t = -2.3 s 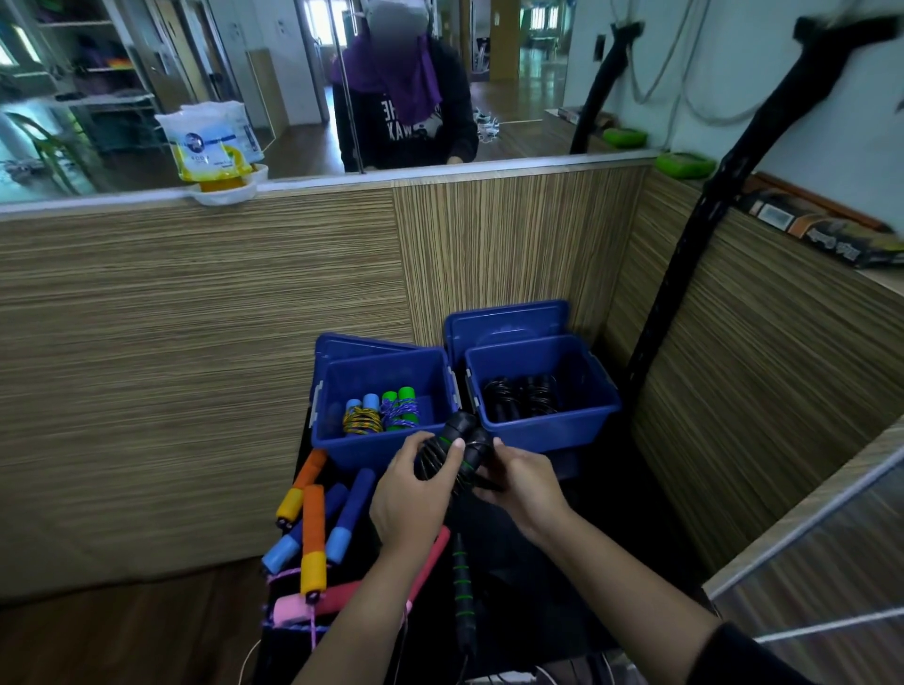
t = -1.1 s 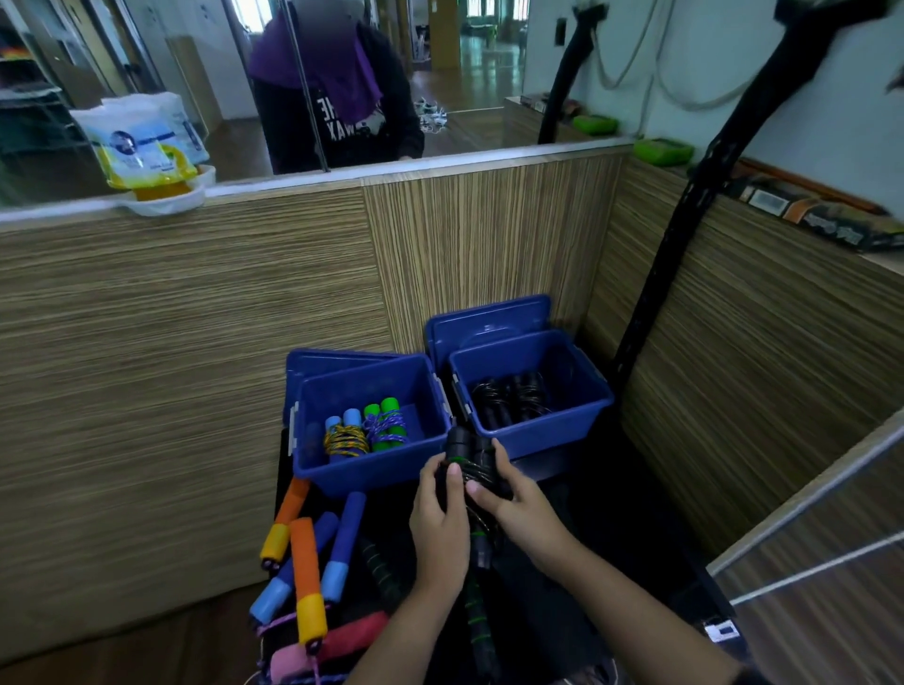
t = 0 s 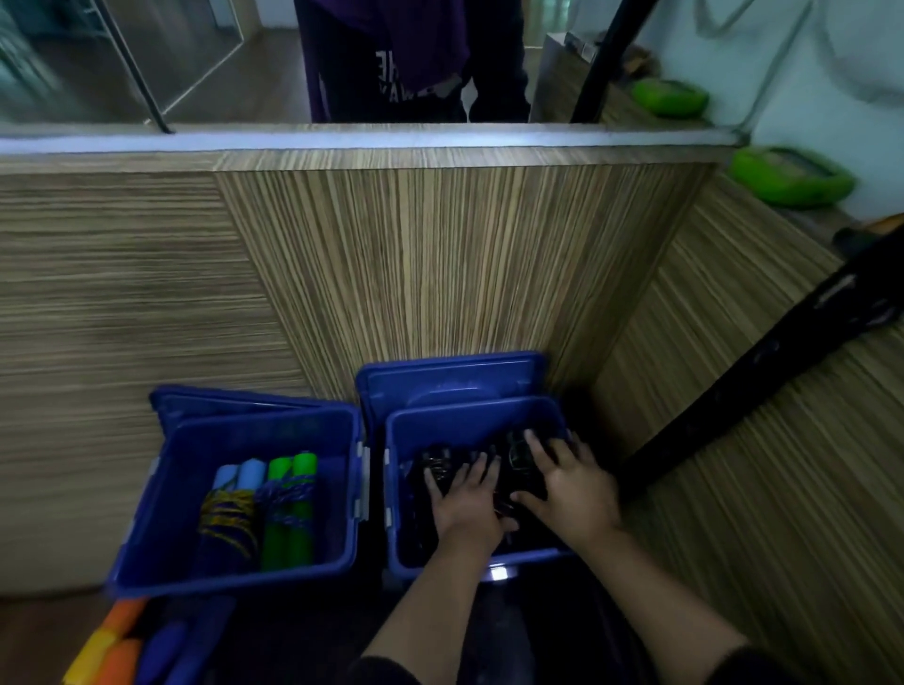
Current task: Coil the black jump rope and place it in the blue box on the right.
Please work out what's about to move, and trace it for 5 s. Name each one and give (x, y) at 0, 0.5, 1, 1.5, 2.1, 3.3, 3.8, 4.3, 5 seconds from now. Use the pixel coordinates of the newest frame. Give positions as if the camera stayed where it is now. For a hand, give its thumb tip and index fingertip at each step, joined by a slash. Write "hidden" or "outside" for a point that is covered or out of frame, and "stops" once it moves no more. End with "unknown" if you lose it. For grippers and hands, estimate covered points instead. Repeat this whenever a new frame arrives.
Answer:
left hand: (512, 516)/(493, 450) (517, 525)/(489, 454) (502, 498)/(486, 475) (433, 642)/(447, 579) outside outside outside outside outside
right hand: (510, 496)/(531, 428) (533, 506)/(530, 432) (538, 496)/(523, 432) (513, 557)/(530, 518) outside outside outside outside outside

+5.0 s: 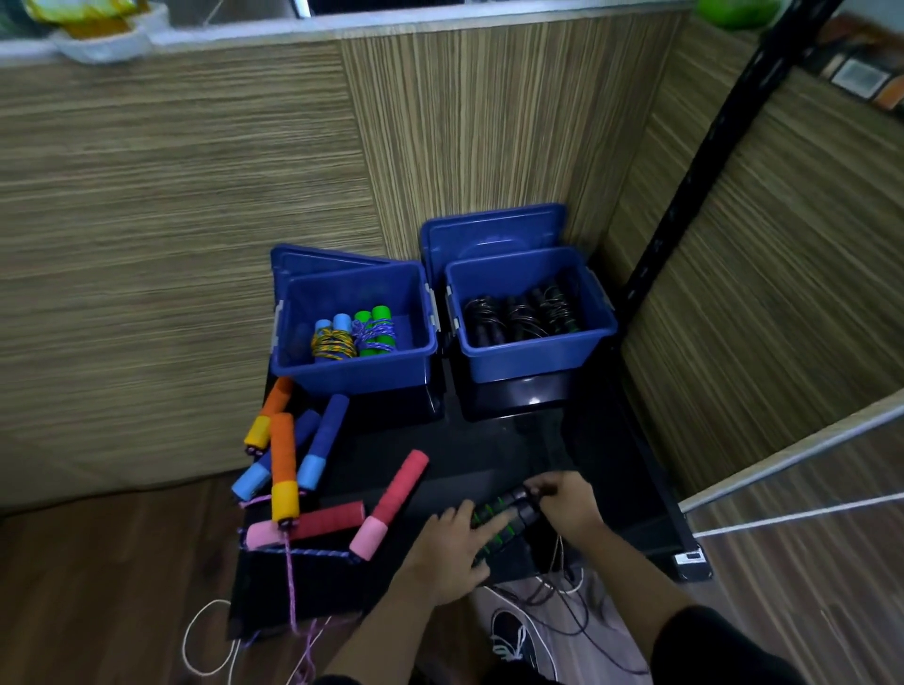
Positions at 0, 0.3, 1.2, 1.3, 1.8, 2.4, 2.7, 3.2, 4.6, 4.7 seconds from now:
black jump rope with green-striped handles: (504, 517) (471, 466) (265, 322) (258, 322) (137, 300) (349, 391) (405, 396) (214, 287) (209, 334) (250, 372)
left hand: (485, 559)/(513, 505) (469, 518)/(501, 476) (283, 332)/(259, 290) (278, 332)/(253, 293) (178, 316)/(152, 276) (325, 426)/(349, 366) (384, 455)/(372, 350) (200, 296)/(177, 273) (202, 346)/(177, 320) (248, 388)/(234, 353)
right hand: (550, 505)/(528, 491) (501, 434)/(485, 425) (330, 374)/(322, 389) (312, 399)/(303, 414) (361, 434)/(401, 448) (375, 334)/(366, 331) (379, 330)/(367, 327) (306, 459)/(305, 460) (292, 500)/(294, 514) (293, 459)/(306, 467)

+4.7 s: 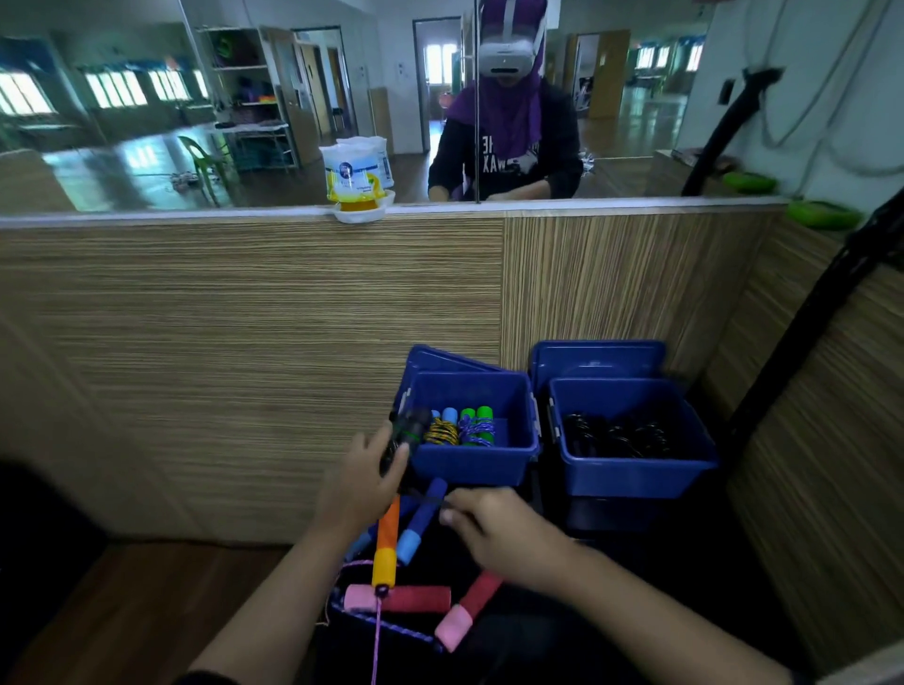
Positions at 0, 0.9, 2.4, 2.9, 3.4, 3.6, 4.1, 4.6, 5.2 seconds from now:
black jump rope with green-striped handles: (403, 438) (494, 501) (450, 440) (454, 502) (482, 540) (481, 538) (479, 534) (460, 483) (431, 480)
left hand: (407, 448)/(392, 421) (483, 520)/(489, 467) (446, 455)/(433, 418) (456, 519)/(450, 478) (482, 566)/(476, 491) (487, 560)/(483, 486) (506, 546)/(494, 482) (467, 480)/(454, 449) (435, 465)/(414, 441)
right hand: (442, 509)/(447, 521) (494, 457)/(483, 473) (475, 518)/(469, 526) (472, 506)/(467, 507) (487, 500)/(492, 501) (484, 502)/(488, 500) (496, 499)/(482, 492) (507, 491)/(492, 489) (501, 515)/(473, 475)

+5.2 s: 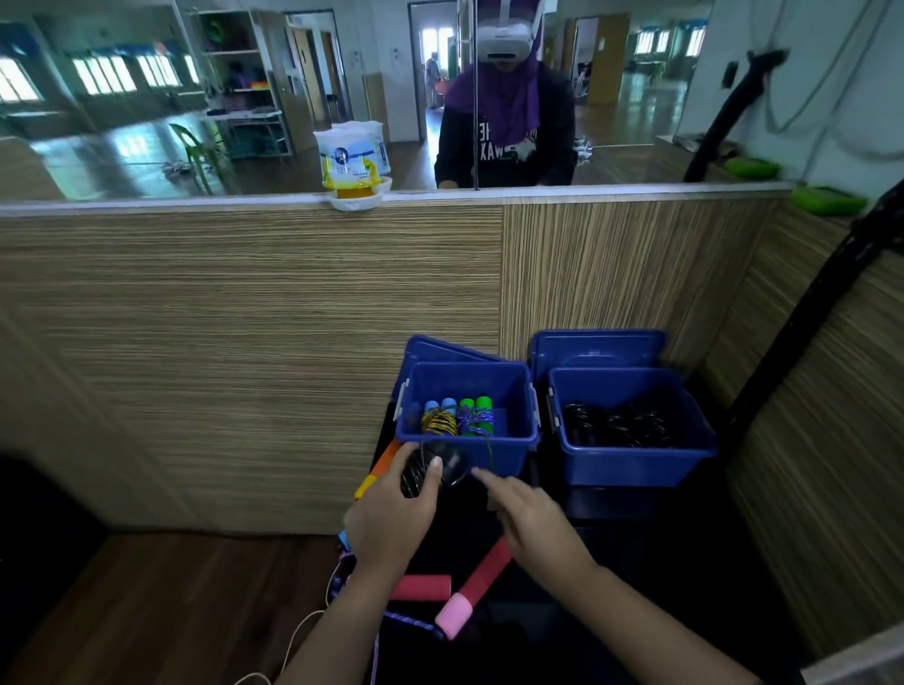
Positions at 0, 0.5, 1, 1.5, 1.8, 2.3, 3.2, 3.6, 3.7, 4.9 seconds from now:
black jump rope with green-striped handles: (431, 470) (444, 482) (438, 483) (451, 504) (472, 532) (462, 524) (470, 504) (480, 501) (493, 507) (491, 474)
left hand: (435, 455)/(413, 431) (437, 472)/(428, 447) (430, 468)/(428, 453) (459, 497)/(447, 482) (477, 531)/(471, 499) (466, 521)/(459, 496) (469, 503)/(462, 470) (477, 502)/(471, 469) (474, 505)/(471, 471) (512, 496)/(469, 445)
right hand: (502, 505)/(473, 466) (525, 499)/(499, 474) (491, 536)/(477, 519) (480, 553)/(487, 552) (485, 507)/(481, 512) (475, 508)/(473, 505) (482, 477)/(493, 483) (477, 479)/(491, 495) (478, 492)/(484, 497) (509, 443)/(488, 453)

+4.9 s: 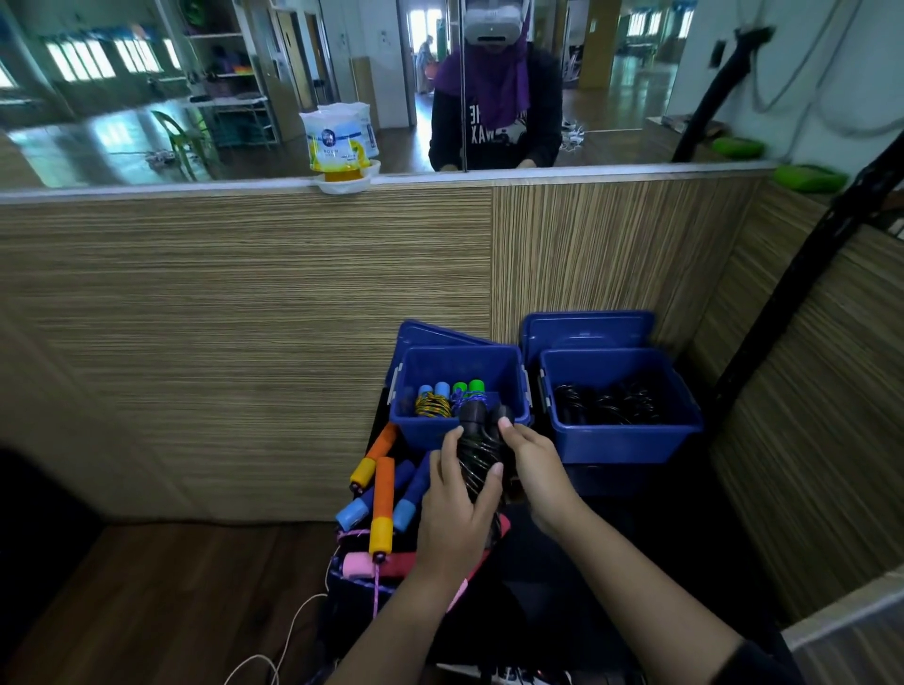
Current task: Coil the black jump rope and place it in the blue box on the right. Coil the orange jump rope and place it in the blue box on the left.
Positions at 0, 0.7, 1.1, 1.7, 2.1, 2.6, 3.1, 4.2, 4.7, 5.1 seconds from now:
black jump rope with green-striped handles: (482, 449) (492, 444) (548, 435) (586, 376) (583, 387) (582, 386) (586, 396) stops
orange and yellow jump rope with pink cord: (383, 511) (383, 511) (383, 511) (383, 511) (383, 511) (383, 511) (383, 511) (383, 511) (380, 478) (346, 487)
left hand: (502, 468)/(460, 421) (479, 461)/(468, 428) (539, 445)/(521, 417) (571, 365)/(548, 363) (561, 386)/(547, 370) (561, 391)/(547, 372) (561, 390)/(546, 376) (365, 461)/(366, 436) (360, 471)/(370, 444) (314, 510)/(315, 475)
right hand: (500, 420)/(479, 430) (483, 456)/(490, 427) (552, 443)/(554, 426) (589, 366)/(592, 361) (594, 375)/(604, 357) (578, 404)/(575, 365) (569, 398)/(565, 367) (371, 504)/(395, 467) (372, 515)/(390, 472) (358, 512)/(377, 491)

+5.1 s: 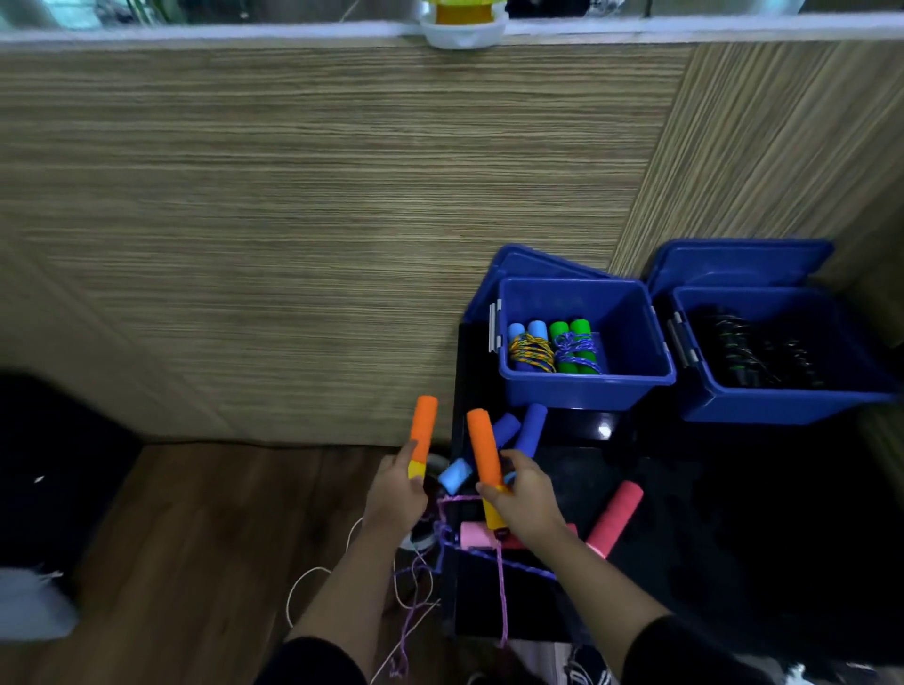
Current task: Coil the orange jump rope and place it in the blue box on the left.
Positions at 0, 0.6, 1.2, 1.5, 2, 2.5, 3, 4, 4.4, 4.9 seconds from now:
orange and yellow jump rope with pink cord: (455, 452) (451, 484) (522, 510) (508, 565) (438, 577) (444, 615) (388, 644) (429, 509) (573, 559) (586, 592)
left hand: (416, 475)/(409, 434) (486, 527)/(445, 468) (526, 552)/(495, 466) (498, 600)/(487, 509) (436, 622)/(428, 533) outside/(469, 601) (432, 671)/(424, 619) (458, 528)/(459, 484) (562, 602)/(576, 549) (589, 614)/(587, 536)
right hand: (481, 487)/(495, 459) (470, 497)/(469, 481) (533, 547)/(526, 496) (522, 587)/(503, 540) (453, 550)/(452, 540) (466, 570)/(457, 582) (440, 646)/(433, 662) (642, 558)/(682, 584) (668, 491)/(688, 515) (638, 476)/(657, 502)

